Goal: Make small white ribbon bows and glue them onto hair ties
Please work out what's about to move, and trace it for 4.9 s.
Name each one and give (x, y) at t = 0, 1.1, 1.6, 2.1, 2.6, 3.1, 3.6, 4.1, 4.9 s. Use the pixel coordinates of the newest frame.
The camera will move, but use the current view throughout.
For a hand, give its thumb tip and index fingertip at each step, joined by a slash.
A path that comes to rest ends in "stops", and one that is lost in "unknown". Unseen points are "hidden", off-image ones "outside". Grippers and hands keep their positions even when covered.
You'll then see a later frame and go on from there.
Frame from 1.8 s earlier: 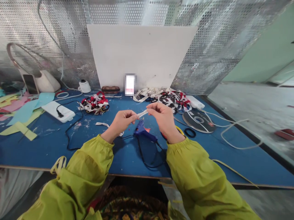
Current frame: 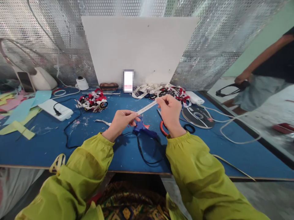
white printed ribbon strip: (146, 108) (144, 114) (145, 111) (152, 107) (156, 107) (154, 104) (139, 112) (138, 111) (140, 119)
left hand: (139, 114)/(140, 118) (141, 115)/(140, 120) (141, 115)/(142, 119) (140, 116)/(141, 119) (140, 116)/(143, 120) (140, 115)/(141, 118) (142, 111)/(141, 116) (142, 114)/(139, 117) (144, 117)/(139, 124)
right hand: (158, 98)/(159, 103) (146, 103)/(145, 107) (146, 104)/(156, 111) (164, 96)/(170, 103) (173, 93)/(179, 101) (173, 93)/(173, 98) (141, 112)/(135, 113) (141, 113)/(137, 110) (137, 115)/(142, 120)

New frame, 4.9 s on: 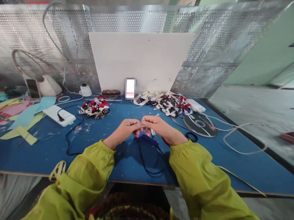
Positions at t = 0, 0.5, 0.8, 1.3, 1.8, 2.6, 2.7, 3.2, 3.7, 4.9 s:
white printed ribbon strip: (143, 127) (147, 119) (147, 123) (144, 120) (135, 112) (135, 125) (134, 126) (146, 124) stops
left hand: (146, 125)/(142, 132) (144, 121)/(144, 128) (146, 122)/(147, 129) (144, 125)/(144, 129) (135, 113)/(134, 105) (135, 112)/(132, 103) (136, 113)/(132, 104) (143, 123)/(143, 113) (143, 126)/(146, 116) (146, 129)/(149, 125)
right hand: (140, 123)/(144, 128) (152, 115)/(148, 113) (148, 118)/(144, 118) (148, 115)/(141, 116) (141, 117)/(142, 120) (137, 127)/(132, 126) (136, 129)/(131, 130) (144, 118)/(141, 122) (144, 117)/(145, 124) (146, 115)/(146, 119)

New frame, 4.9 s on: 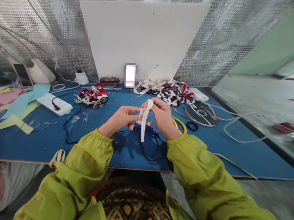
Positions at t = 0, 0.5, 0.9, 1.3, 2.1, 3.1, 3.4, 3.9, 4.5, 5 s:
white printed ribbon strip: (146, 114) (150, 118) (140, 118) (143, 117) (136, 113) (143, 117) (145, 117) (147, 110) (139, 111) (132, 99)
left hand: (145, 118)/(149, 113) (140, 106)/(141, 99) (143, 113)/(147, 104) (140, 106)/(141, 97) (136, 101)/(134, 92) (145, 118)/(149, 110) (143, 117)/(149, 110) (148, 119)/(151, 116) (144, 113)/(148, 106) (134, 97)/(136, 88)
right hand: (146, 102)/(145, 107) (158, 105)/(146, 112) (139, 108)/(138, 105) (139, 107)/(139, 106) (138, 111)/(137, 109) (143, 106)/(143, 108) (143, 105)/(144, 106) (149, 102)/(148, 107) (146, 108)/(141, 99) (140, 107)/(138, 107)

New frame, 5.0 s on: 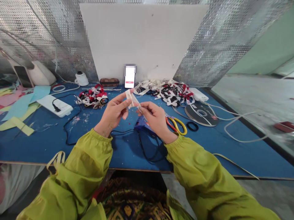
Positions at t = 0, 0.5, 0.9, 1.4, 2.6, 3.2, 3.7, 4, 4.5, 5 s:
white printed ribbon strip: (132, 100) (132, 103) (137, 110) (139, 107) (143, 107) (140, 111) (144, 113) (141, 114) (137, 105) (136, 105)
left hand: (134, 98)/(136, 89) (135, 99)/(134, 91) (138, 104)/(136, 95) (139, 107)/(140, 100) (144, 113)/(145, 105) (141, 107)/(140, 98) (144, 110)/(147, 103) (139, 105)/(141, 98) (141, 108)/(143, 101) (141, 107)/(142, 101)
right hand: (140, 107)/(138, 107) (137, 111)/(135, 112) (139, 110)/(136, 109) (139, 108)/(139, 109) (143, 105)/(146, 108) (165, 98)/(151, 117) (147, 105)/(143, 102) (148, 108)/(143, 102) (140, 114)/(136, 117) (139, 115)/(134, 120)

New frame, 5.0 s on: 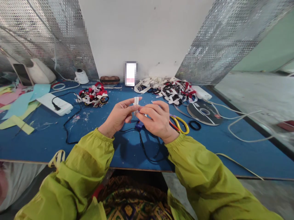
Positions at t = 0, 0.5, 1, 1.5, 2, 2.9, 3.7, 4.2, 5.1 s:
white printed ribbon strip: (136, 103) (137, 106) (134, 96) (130, 101) (145, 115) (147, 114) (141, 108) (132, 101) (142, 105)
left hand: (142, 105)/(143, 99) (141, 106)/(143, 97) (133, 98)/(134, 82) (133, 99)/(131, 85) (140, 111)/(142, 100) (149, 123)/(153, 119) (143, 111)/(148, 101) (136, 98)/(134, 89) (141, 109)/(143, 100)
right hand: (139, 114)/(134, 118) (150, 103)/(151, 89) (143, 105)/(139, 103) (136, 115)/(135, 115) (141, 109)/(140, 111) (147, 99)/(146, 106) (142, 107)/(140, 110) (137, 112)/(137, 113) (142, 105)/(144, 110)

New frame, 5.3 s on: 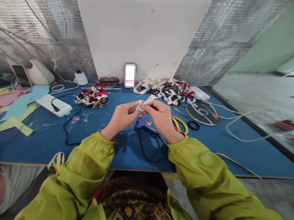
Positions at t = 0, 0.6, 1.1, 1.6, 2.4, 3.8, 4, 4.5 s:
white printed ribbon strip: (142, 106) (139, 108) (140, 109) (142, 111) (139, 106) (138, 109) (137, 107) (137, 107)
left hand: (142, 112)/(143, 102) (135, 113)/(140, 104) (137, 115)/(141, 109) (145, 115)/(149, 108) (144, 110)/(145, 101) (138, 111)/(142, 105) (136, 112)/(142, 106) (136, 107)/(141, 100)
right hand: (142, 105)/(144, 109) (144, 112)/(145, 115) (141, 115)/(144, 117) (152, 101)/(151, 100) (142, 104)/(144, 107) (141, 108)/(140, 112) (139, 109)/(136, 112) (150, 101)/(148, 101)

